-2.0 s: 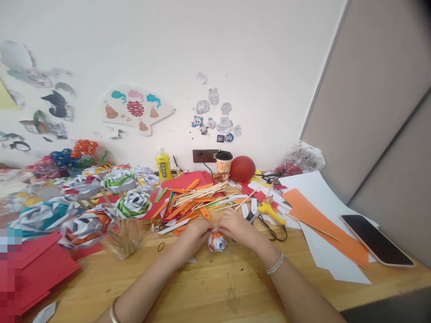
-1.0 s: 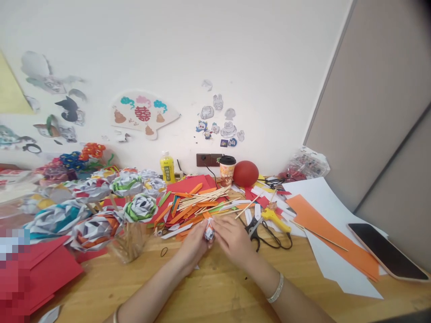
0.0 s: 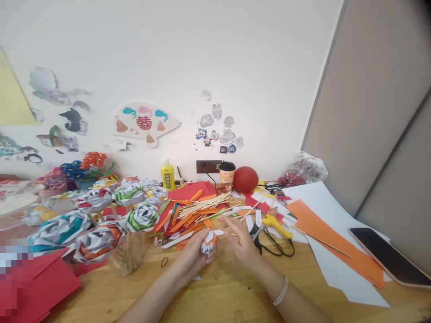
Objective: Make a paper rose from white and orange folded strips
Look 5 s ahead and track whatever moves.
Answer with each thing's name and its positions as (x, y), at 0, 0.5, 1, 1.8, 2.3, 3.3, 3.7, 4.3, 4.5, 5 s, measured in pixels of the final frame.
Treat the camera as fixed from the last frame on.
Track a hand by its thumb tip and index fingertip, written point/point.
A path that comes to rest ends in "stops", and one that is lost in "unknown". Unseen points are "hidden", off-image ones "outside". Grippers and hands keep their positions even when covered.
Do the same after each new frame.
white and orange paper rose: (209, 243) (214, 243) (215, 247) (215, 252) (215, 251) (216, 263) (217, 262) (211, 248) (212, 250) (205, 239)
right hand: (224, 235)/(217, 220) (220, 235)/(218, 231) (219, 236)/(219, 235) (219, 236)/(218, 243) (218, 237)/(217, 242) (215, 251)/(214, 252) (219, 249)/(216, 254) (220, 238)/(217, 239) (221, 237)/(217, 242) (215, 247)/(206, 234)

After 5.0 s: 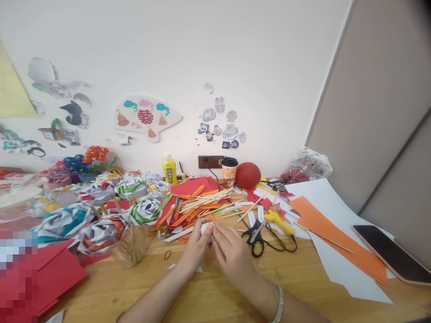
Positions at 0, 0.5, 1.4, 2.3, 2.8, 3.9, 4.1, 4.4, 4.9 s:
white and orange paper rose: (207, 233) (206, 231) (214, 231) (206, 238) (211, 246) (209, 240) (211, 244) (208, 238) (207, 241)
left hand: (214, 224)/(212, 223) (209, 222)/(211, 220) (210, 224)/(221, 221) (221, 240)/(218, 231) (225, 255)/(224, 242) (227, 248)/(219, 245) (229, 249)/(223, 246) (220, 244)/(221, 235) (216, 247)/(219, 243)
right hand: (218, 241)/(209, 229) (219, 246)/(210, 227) (222, 232)/(217, 220) (218, 239)/(214, 232) (222, 247)/(224, 239) (218, 241)/(219, 241) (219, 242)/(222, 243) (235, 221)/(228, 222) (226, 227)/(222, 234)

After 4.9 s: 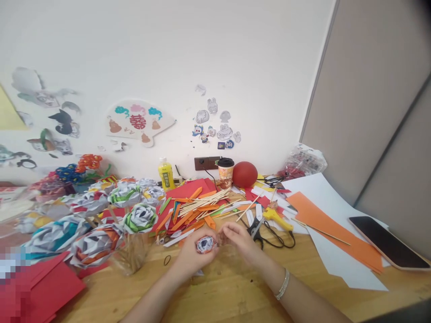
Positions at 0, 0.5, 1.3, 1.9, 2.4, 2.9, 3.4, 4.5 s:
white and orange paper rose: (205, 244) (205, 247) (209, 235) (210, 238) (211, 239) (206, 234) (205, 234) (202, 236)
left hand: (215, 250)/(218, 245) (216, 250)/(216, 248) (217, 244)/(213, 224) (215, 244)/(215, 219) (212, 246)/(215, 219) (211, 238)/(211, 225) (210, 237)/(208, 226) (203, 241)/(210, 230)
right hand: (223, 229)/(220, 236) (219, 235)/(217, 243) (218, 234)/(213, 225) (212, 249)/(210, 229) (211, 251)/(211, 230) (211, 251)/(209, 226) (210, 254)/(210, 224) (209, 251)/(206, 235)

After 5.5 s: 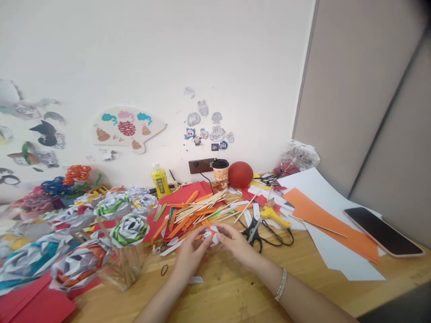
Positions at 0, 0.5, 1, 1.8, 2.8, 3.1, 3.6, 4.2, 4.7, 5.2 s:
white and orange paper rose: (210, 236) (212, 235) (214, 235) (216, 235) (214, 243) (213, 246) (203, 241) (201, 240) (209, 240) (212, 247)
wooden skewer: (245, 207) (245, 207) (245, 207) (245, 207) (245, 207) (245, 207) (245, 207) (249, 204) (241, 209) (249, 232)
left hand: (211, 236)/(210, 228) (209, 235)/(210, 226) (211, 237)/(215, 232) (213, 240)/(216, 229) (219, 253)/(217, 227) (222, 256)/(219, 231) (213, 243)/(209, 236) (213, 245)/(208, 231) (212, 251)/(213, 230) (215, 256)/(217, 234)
right hand: (216, 234)/(212, 227) (219, 233)/(215, 225) (219, 236)/(217, 227) (221, 233)/(214, 226) (220, 229)/(212, 232) (217, 232)/(210, 236) (221, 226)/(215, 233) (237, 220)/(233, 227) (230, 223)/(229, 227) (217, 238)/(212, 239)

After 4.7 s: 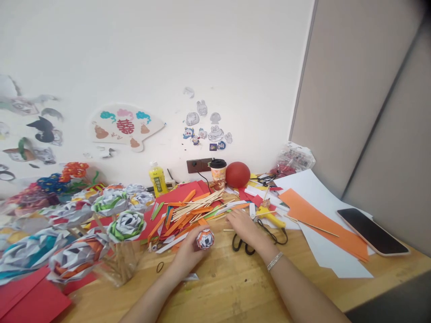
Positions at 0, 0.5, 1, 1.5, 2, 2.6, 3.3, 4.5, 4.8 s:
white and orange paper rose: (205, 239) (208, 245) (208, 248) (209, 249) (209, 250) stops
wooden skewer: (237, 209) (243, 230) (247, 237) (250, 235) (251, 238) (252, 243) (253, 239) stops
left hand: (207, 249)/(209, 229) (211, 254)/(212, 233) (209, 255)/(214, 237) (211, 257)/(215, 238) stops
right hand: (226, 222)/(225, 226) (213, 237)/(208, 237) (213, 239)/(208, 243) (215, 241)/(215, 244) stops

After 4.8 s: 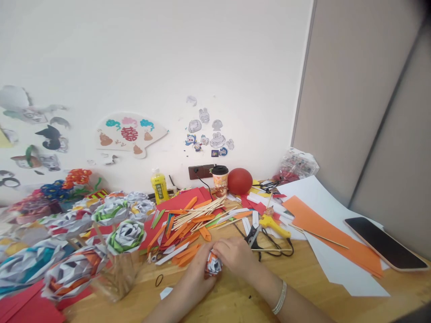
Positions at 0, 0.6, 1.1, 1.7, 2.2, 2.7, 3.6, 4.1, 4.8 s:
white and orange paper rose: (213, 264) (211, 261) (211, 261) (212, 258) (209, 256) (211, 255) (213, 258) stops
wooden skewer: (257, 249) (257, 254) (257, 252) (261, 258) (260, 253) (255, 246) (257, 248) stops
left hand: (212, 271)/(220, 247) (209, 266)/(216, 242) (210, 265)/(215, 242) (208, 266)/(215, 241) (211, 265)/(209, 241) (211, 267)/(213, 235) stops
right hand: (214, 250)/(215, 254) (215, 247)/(214, 249) (214, 248)/(217, 253) (218, 245)/(215, 249) (222, 238)/(215, 235) (218, 244)/(215, 244) (218, 249)/(214, 250) (217, 247)/(216, 251) (219, 248)/(218, 250)

